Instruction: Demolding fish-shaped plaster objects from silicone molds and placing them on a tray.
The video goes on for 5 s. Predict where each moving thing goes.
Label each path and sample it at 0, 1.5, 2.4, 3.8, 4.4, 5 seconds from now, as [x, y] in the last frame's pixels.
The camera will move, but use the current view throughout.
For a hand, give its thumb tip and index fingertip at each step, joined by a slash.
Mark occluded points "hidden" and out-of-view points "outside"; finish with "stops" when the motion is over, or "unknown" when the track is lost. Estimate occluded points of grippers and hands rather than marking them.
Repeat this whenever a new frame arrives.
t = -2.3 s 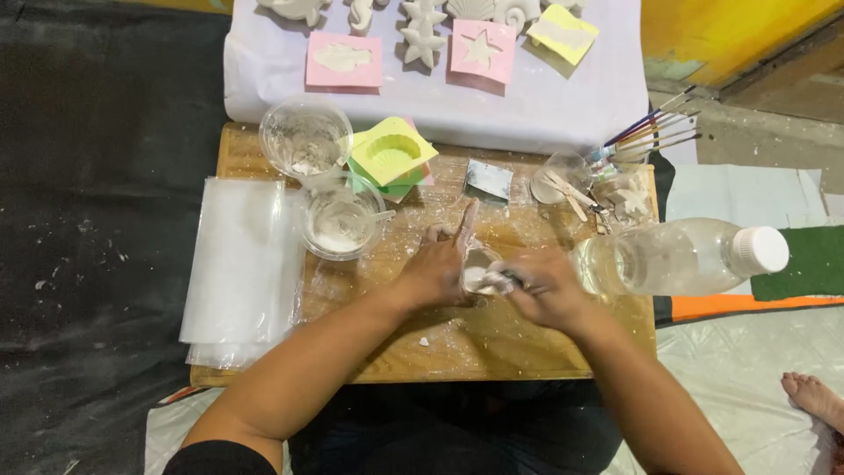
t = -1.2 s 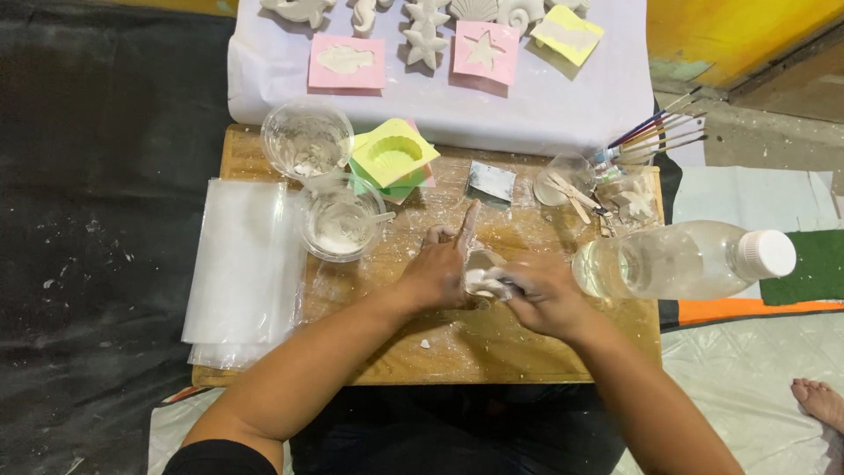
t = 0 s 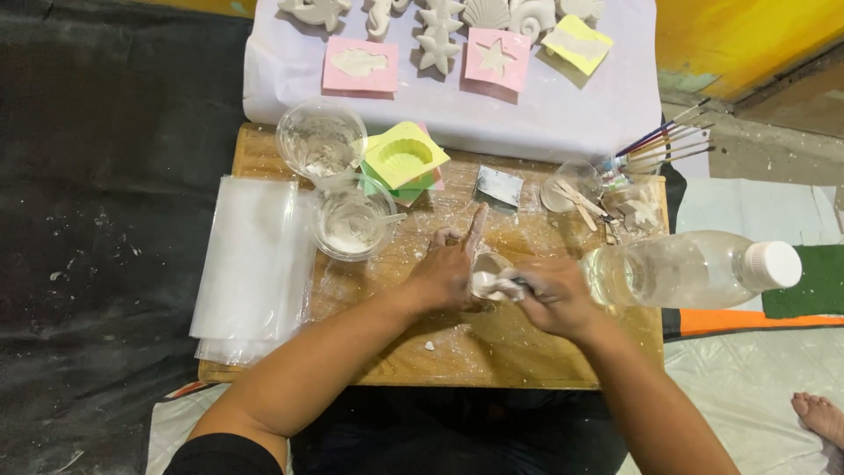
small plastic mixing cup of plaster: [491, 276] [488, 278] [490, 279] [484, 263] [475, 265] [481, 270]
plaster-coated stirring tool with dark handle: [510, 282] [504, 285] [522, 283] [503, 246] [494, 268] [519, 263]
left hand: [481, 303]/[474, 213] [475, 306]/[470, 213] [477, 308]/[473, 214] [468, 293]/[465, 243] [450, 290]/[451, 252] [453, 288]/[458, 247]
right hand: [504, 285]/[505, 288] [494, 287]/[496, 288] [508, 275]/[509, 276] [502, 242]/[504, 245] [484, 270]/[491, 277] [517, 259]/[522, 266]

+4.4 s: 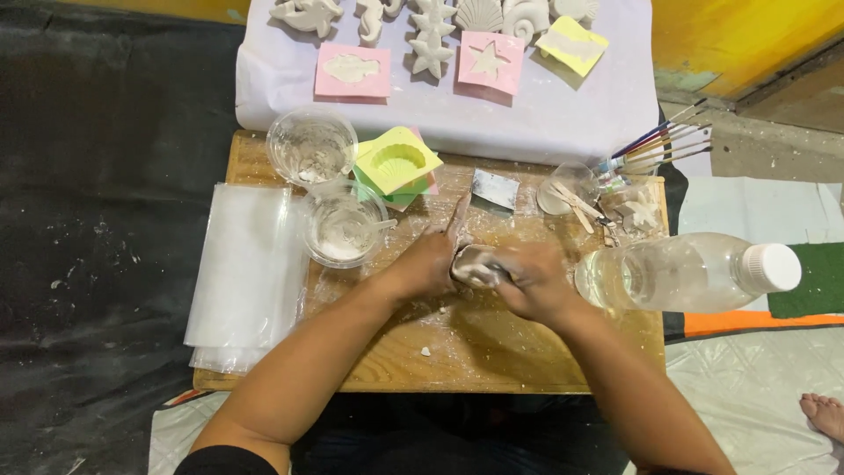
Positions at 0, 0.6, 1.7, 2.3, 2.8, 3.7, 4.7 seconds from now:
plaster-coated stirring tool with dark handle: [491, 270] [517, 265] [488, 263] [510, 270] [516, 256] [509, 268] [497, 251]
right hand: [480, 272]/[488, 279] [514, 262]/[520, 268] [481, 262]/[484, 264] [501, 268]/[503, 271] [516, 257]/[519, 256] [498, 265]/[501, 268] [486, 246]/[486, 246]

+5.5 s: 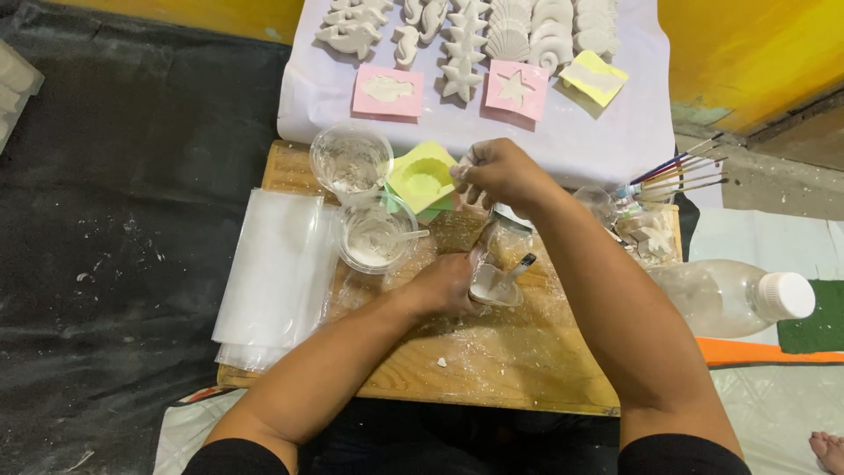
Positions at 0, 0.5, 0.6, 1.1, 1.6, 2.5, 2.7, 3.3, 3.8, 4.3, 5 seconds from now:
small plastic mixing cup of plaster: [493, 285] [491, 288] [494, 295] [478, 252] [488, 243] [507, 239] [515, 238] [524, 240] [535, 242] [544, 235] [547, 234]
plaster-coated stirring tool with dark handle: [514, 273] [514, 273] [514, 273] [498, 230] [531, 237] [563, 245] [562, 244] [568, 239] [566, 237] [567, 242] [568, 245]
yellow silicone mold with round shell cavity: [425, 177] [536, 222] [521, 245] [511, 256] stops
left hand: [474, 323]/[472, 274] [482, 335]/[492, 272] [480, 345]/[503, 276] [483, 289]/[480, 227] [485, 278]/[487, 226] [478, 252]/[508, 220] [487, 248]/[511, 226] [497, 252]/[514, 225] [510, 262]/[525, 220] [529, 263]/[535, 206] [530, 245]/[550, 215]
right hand: [461, 177]/[462, 181] [570, 251]/[568, 252] [557, 267]/[554, 269] [539, 262]/[558, 247] [543, 228]/[544, 220] [579, 242]/[587, 239] [575, 239]/[583, 239] [572, 238]/[577, 236] [573, 236]/[578, 235] [576, 235]/[579, 236] [581, 238]/[584, 238]

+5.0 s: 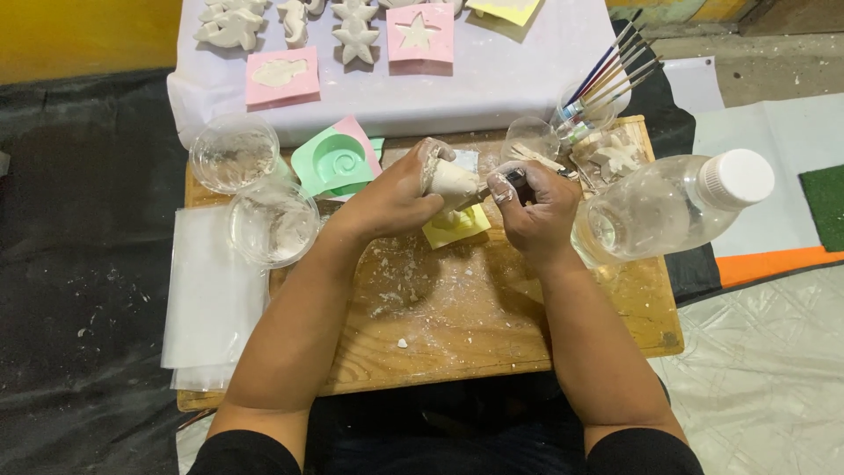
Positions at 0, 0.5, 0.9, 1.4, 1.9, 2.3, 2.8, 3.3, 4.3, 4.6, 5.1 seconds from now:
small plastic mixing cup of plaster: [452, 181] [446, 181] [440, 180] [439, 180] [441, 183] [445, 182] [461, 196] [462, 194] [457, 193] [455, 189] [452, 187]
plaster-coated stirring tool with dark handle: [489, 187] [489, 184] [480, 190] [479, 197] [471, 216] [475, 209] [491, 219] [491, 220] [484, 223] stops
left hand: [433, 197]/[453, 158] [431, 194]/[457, 168] [417, 183]/[440, 175] [399, 131]/[455, 164] [400, 121]/[457, 154] [399, 124]/[462, 152] [432, 147]/[480, 172] [432, 148]/[477, 171] [438, 138]/[471, 170] [422, 153]/[441, 166] [424, 154]/[435, 151]
right hand: [492, 176]/[496, 175] [500, 194]/[505, 190] [491, 210]/[490, 206] [499, 216]/[492, 213] [489, 237]/[477, 230] [496, 236]/[489, 232] [506, 238]/[499, 233] [503, 239]/[498, 233] [493, 238]/[489, 237] [493, 239]/[487, 236] [504, 252]/[491, 245]

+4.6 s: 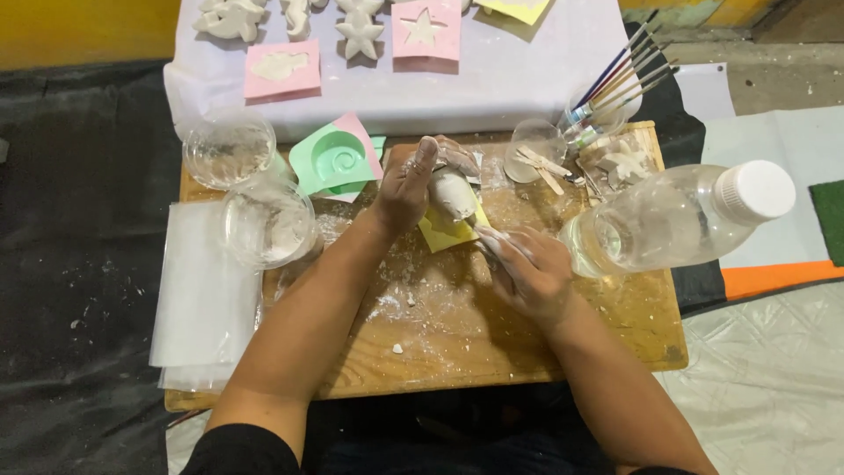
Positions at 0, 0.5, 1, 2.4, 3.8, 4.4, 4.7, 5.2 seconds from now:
plaster-coated stirring tool with dark handle: [479, 232] [474, 234] [468, 242] [485, 224] [497, 223] [492, 227] [492, 230] [500, 222]
left hand: [419, 156]/[439, 169] [421, 156]/[433, 154] [423, 157]/[427, 141] [428, 157]/[417, 122] [450, 144]/[480, 179] [445, 139]/[471, 164] [442, 141]/[466, 152] [439, 149]/[458, 143]
right hand: [490, 248]/[484, 245] [501, 261]/[487, 254] [487, 268]/[476, 262] [497, 250]/[486, 244] [511, 246]/[506, 237] [505, 249]/[507, 247] [507, 256]/[505, 252] [509, 247]/[512, 244]

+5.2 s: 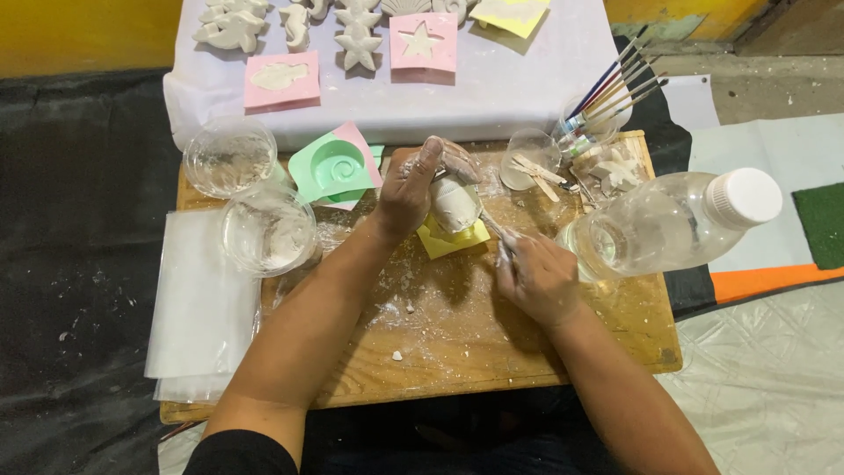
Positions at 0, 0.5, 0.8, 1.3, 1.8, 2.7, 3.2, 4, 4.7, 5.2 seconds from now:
small plastic mixing cup of plaster: [454, 205] [455, 205] [455, 205] [450, 208] [453, 213] [447, 208] [443, 198] [427, 170] [434, 164] [443, 173]
plaster-coated stirring tool with dark handle: [494, 227] [471, 245] [463, 250] [454, 249] [490, 242] [494, 244] [492, 243] [488, 242] [495, 228] [492, 229]
left hand: [435, 155]/[453, 149] [430, 158]/[442, 140] [426, 163]/[437, 139] [427, 168]/[432, 142] [431, 166]/[438, 144] [425, 159]/[430, 129] [421, 151]/[422, 120] [372, 104]/[424, 129] [380, 99]/[432, 123] [405, 110]/[449, 137]
right hand: [504, 251]/[506, 248] [487, 267]/[480, 265] [477, 284]/[472, 280] [466, 281]/[465, 276] [507, 261]/[510, 268] [518, 269]/[521, 274] [517, 279]/[516, 282] [506, 270]/[515, 267] [532, 234]/[528, 231] [523, 232]/[524, 230]

